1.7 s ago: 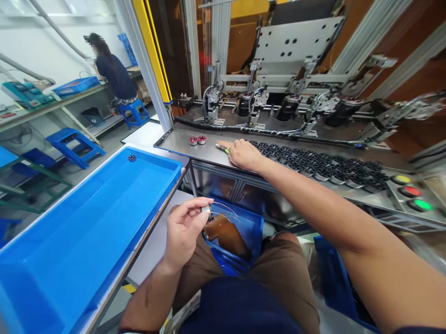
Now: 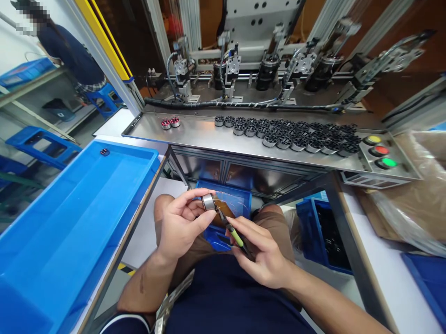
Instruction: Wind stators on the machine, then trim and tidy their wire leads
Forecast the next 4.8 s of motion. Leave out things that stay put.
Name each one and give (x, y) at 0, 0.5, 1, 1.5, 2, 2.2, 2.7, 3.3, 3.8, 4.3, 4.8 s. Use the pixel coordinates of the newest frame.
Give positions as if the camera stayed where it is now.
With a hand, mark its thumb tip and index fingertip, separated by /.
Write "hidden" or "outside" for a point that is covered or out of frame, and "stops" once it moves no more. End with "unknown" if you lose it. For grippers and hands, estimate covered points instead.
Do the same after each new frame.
wound stator with red coils: (208, 202) (205, 207) (206, 211) (210, 215) (206, 210) (209, 210) (207, 209) (205, 210) (204, 206) (199, 204) (135, 202)
wire cutters with green and black handles: (235, 236) (236, 237) (233, 237) (233, 233) (244, 223) (250, 236) (244, 243) (237, 239) (242, 225) (246, 221) (199, 130)
left hand: (216, 212)/(209, 191) (205, 211)/(206, 199) (207, 215)/(209, 204) (209, 219)/(211, 209) (209, 220)/(201, 200) (210, 216)/(210, 203) (205, 215)/(201, 203) (203, 219)/(196, 202) (203, 213)/(200, 198) (201, 211)/(194, 194) (141, 199)/(131, 184)
right hand: (234, 244)/(223, 217) (238, 243)/(225, 216) (236, 241)/(221, 217) (235, 242)/(221, 214) (244, 230)/(229, 206) (252, 244)/(232, 216) (254, 267)/(227, 229) (240, 261)/(218, 227) (243, 236)/(228, 210) (246, 234)/(233, 207) (202, 137)/(198, 126)

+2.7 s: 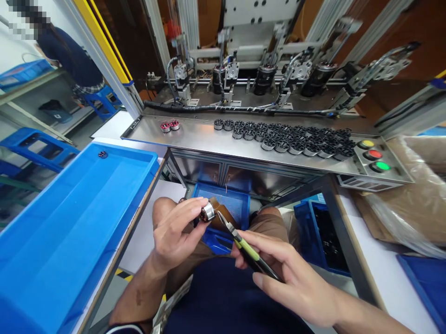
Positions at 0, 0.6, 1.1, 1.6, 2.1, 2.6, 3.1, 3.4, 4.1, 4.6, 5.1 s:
wound stator with red coils: (207, 212) (205, 214) (204, 210) (199, 208) (132, 206) (97, 166) (97, 163) stops
wire cutters with green and black handles: (246, 248) (241, 245) (243, 229) (247, 225) (199, 134) (192, 133) (189, 134) (190, 132) (196, 132) (188, 128) (197, 133)
wound stator with red coils: (165, 127) (165, 127) (165, 127) (165, 127) (165, 127) (165, 127) (165, 127) (165, 127) (166, 140) (166, 154) (218, 200)
left hand: (206, 219)/(202, 207) (204, 223)/(197, 206) (203, 217)/(201, 202) (201, 215)/(195, 198) (141, 203)/(130, 187) (99, 157)/(94, 158) (100, 141)/(86, 137) (143, 126)/(137, 117) (298, 117)/(291, 116) (174, 157)/(154, 136) (227, 213)/(211, 183)
right hand: (255, 271)/(228, 233) (241, 265)/(219, 231) (244, 240)/(228, 214) (246, 238)/(233, 210) (201, 141)/(198, 130) (189, 136)/(193, 131) (188, 135)/(191, 131) (189, 135)/(191, 131) (192, 137)/(200, 139) (187, 139)/(187, 135) (236, 200)/(240, 214)

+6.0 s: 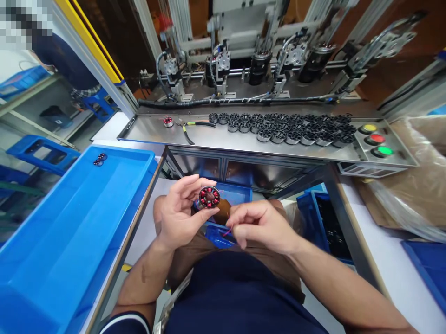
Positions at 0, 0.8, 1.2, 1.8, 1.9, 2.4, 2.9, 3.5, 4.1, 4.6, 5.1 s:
wound stator with red coils: (208, 198) (213, 204) (208, 203) (209, 199) (209, 199) (212, 210) (209, 209) (201, 206) (206, 209) (205, 210) (208, 213)
left hand: (219, 209)/(199, 174) (219, 219)/(201, 184) (215, 217)/(200, 183) (212, 214)/(209, 187) (212, 216)/(211, 187) (222, 215)/(213, 197) (220, 215)/(210, 193) (213, 213)/(200, 189) (215, 215)/(206, 194) (212, 217)/(206, 193) (216, 226)/(211, 199)
right hand: (230, 228)/(227, 225) (233, 230)/(240, 213) (225, 198)/(234, 208) (231, 198)/(238, 210) (229, 201)/(237, 214) (224, 212)/(231, 205) (220, 205)/(225, 199) (216, 208)/(219, 207) (224, 203)/(225, 214) (220, 206)/(219, 214) (221, 227)/(215, 210)

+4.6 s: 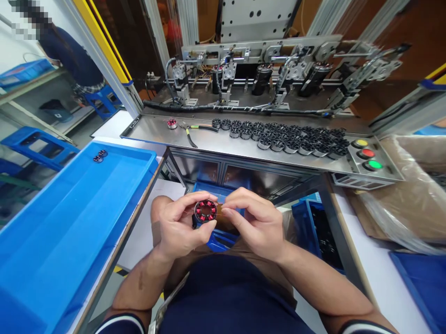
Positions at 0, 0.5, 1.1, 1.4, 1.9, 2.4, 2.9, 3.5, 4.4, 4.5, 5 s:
wound stator with red coils: (206, 212) (208, 215) (214, 218) (211, 217) (212, 209) (211, 203) (214, 210) (213, 210) (214, 219) stops
left hand: (214, 218)/(210, 194) (219, 226)/(215, 200) (226, 234)/(221, 202) (226, 225)/(212, 201) (215, 230)/(215, 198) (193, 218)/(209, 197) (198, 225)/(210, 197) (223, 228)/(207, 197) (216, 226)/(212, 207) (215, 228)/(213, 211) (207, 216)/(220, 216)
right hand: (223, 208)/(222, 215) (224, 227)/(219, 210) (229, 225)/(221, 230) (227, 222)/(221, 221) (227, 206)/(223, 215) (228, 201)/(225, 211) (227, 206)/(224, 215) (223, 200)/(224, 214) (219, 202)/(223, 216) (220, 201)/(223, 216) (228, 223)/(222, 229)

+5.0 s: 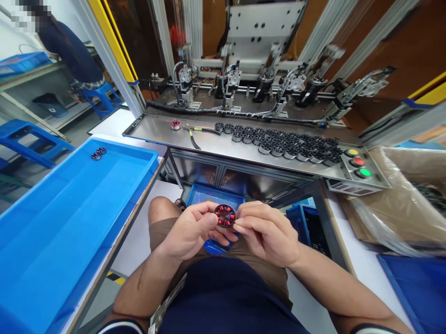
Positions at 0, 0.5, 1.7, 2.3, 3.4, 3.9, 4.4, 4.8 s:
wound stator with red coils: (224, 216) (228, 217) (223, 218) (224, 224) (225, 223) (224, 209) (233, 209) (231, 215)
left hand: (217, 215)/(227, 217) (224, 222)/(225, 210) (231, 234)/(212, 199) (226, 237)/(213, 204) (206, 203)/(221, 204) (210, 216)/(206, 191) (229, 206)/(238, 199) (215, 202)/(224, 190)
right hand: (237, 223)/(232, 228) (235, 226)/(240, 209) (228, 207)/(228, 217) (231, 209)/(228, 216) (239, 210)/(239, 223) (242, 202)/(244, 216) (245, 195)/(247, 209) (242, 193)/(244, 210)

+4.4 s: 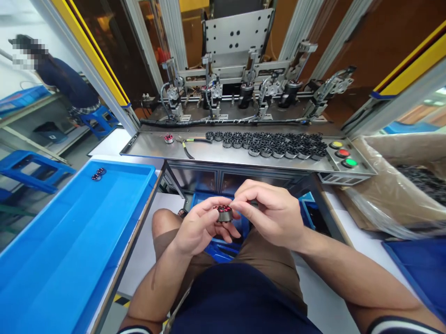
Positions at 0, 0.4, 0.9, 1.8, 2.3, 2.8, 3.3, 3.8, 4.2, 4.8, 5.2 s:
wound stator with red coils: (224, 213) (221, 219) (220, 200) (222, 214) (219, 217) (213, 212) (224, 227) (198, 224) (164, 215) (156, 215) (149, 213)
left hand: (220, 211)/(230, 203) (206, 209)/(215, 196) (222, 209)/(214, 192) (222, 234)/(210, 190) (226, 230)/(221, 204) (219, 224)/(212, 202) (227, 236)/(227, 219) (202, 230)/(199, 215) (171, 219)/(163, 206) (163, 220)/(154, 206) (149, 212)/(148, 205)
right hand: (232, 199)/(235, 212) (228, 198)/(232, 214) (232, 192)/(236, 205) (229, 220)/(217, 212) (223, 228)/(221, 212) (231, 214)/(232, 218) (237, 203)/(239, 214) (214, 209)/(211, 213) (166, 220)/(167, 211) (180, 154)/(181, 140) (186, 155)/(189, 141)

